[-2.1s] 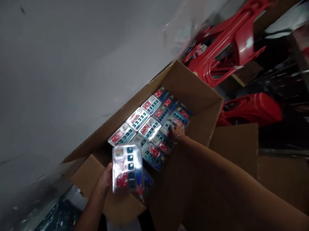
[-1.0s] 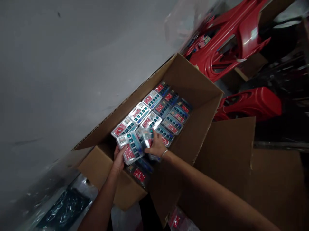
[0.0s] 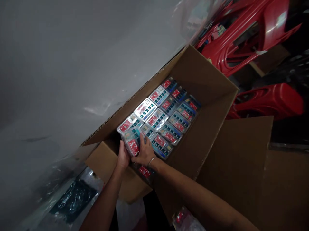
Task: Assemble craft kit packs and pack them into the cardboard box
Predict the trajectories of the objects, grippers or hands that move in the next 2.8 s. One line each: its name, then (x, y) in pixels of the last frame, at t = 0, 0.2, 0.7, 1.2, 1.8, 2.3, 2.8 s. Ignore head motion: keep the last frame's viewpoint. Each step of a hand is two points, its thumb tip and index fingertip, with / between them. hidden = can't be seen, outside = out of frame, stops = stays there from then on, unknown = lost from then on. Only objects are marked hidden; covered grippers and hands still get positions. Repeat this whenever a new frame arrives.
stack of filled craft kit packs: (133, 143) (133, 144) (126, 149) (127, 170) (129, 178) (121, 173) (124, 173)
red and teal craft kit pack: (134, 141) (147, 141) (160, 144) (162, 148) stops
red and teal craft kit pack: hidden (132, 143) (126, 147) (127, 169) (131, 175) (146, 164) (146, 167)
left hand: (124, 140)/(131, 138) (133, 143)/(130, 139) (124, 148)/(121, 143) (125, 171)/(121, 162) (126, 174)/(125, 168) (119, 172)/(117, 168) (123, 174)/(122, 167)
right hand: (132, 162)/(141, 135) (146, 159)/(154, 134) (163, 148)/(165, 145) (143, 166)/(143, 160) (129, 198)/(140, 163) (149, 169)/(146, 157) (151, 171)/(146, 159)

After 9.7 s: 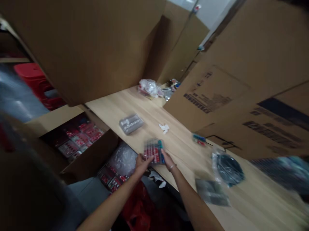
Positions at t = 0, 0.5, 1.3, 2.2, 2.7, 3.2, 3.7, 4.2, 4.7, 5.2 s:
stack of filled craft kit packs: (154, 151) (149, 147) (153, 148) hidden hidden hidden hidden hidden hidden hidden
right hand: (160, 149)/(155, 152) (153, 144)/(151, 144) (166, 190)/(173, 175) unknown

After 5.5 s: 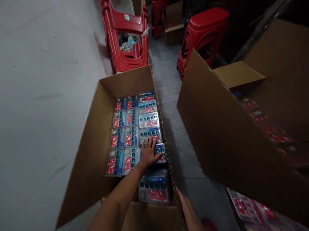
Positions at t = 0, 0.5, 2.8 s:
left hand: (162, 153)/(156, 140) (141, 155)/(136, 140) unknown
right hand: (177, 227)/(174, 189) (174, 217)/(176, 190) (139, 104)/(144, 98)

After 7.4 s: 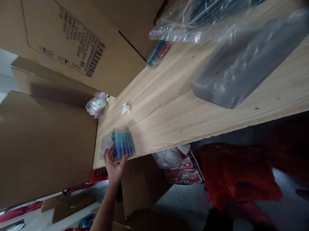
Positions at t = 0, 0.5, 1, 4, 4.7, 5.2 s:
stack of filled craft kit packs: (121, 144) (119, 139) (118, 135) stops
stack of clear plastic trays: (106, 146) (106, 146) (106, 146) (139, 150) (157, 117) (170, 113)

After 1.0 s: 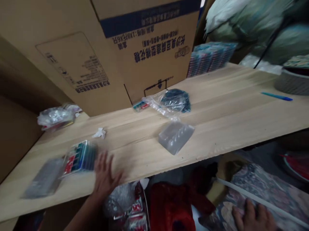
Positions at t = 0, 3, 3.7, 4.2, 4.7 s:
stack of clear plastic trays: (46, 178) (110, 181) (135, 153) (146, 152) (140, 154)
left hand: (122, 170)/(113, 155) (111, 207)/(97, 205) (148, 158)/(130, 158) (148, 163)/(139, 158) (145, 164)/(136, 159)
right hand: (236, 209)/(248, 199) (164, 172)/(160, 176) (183, 141)/(177, 144) (164, 138)/(163, 140) (149, 151)/(147, 151)

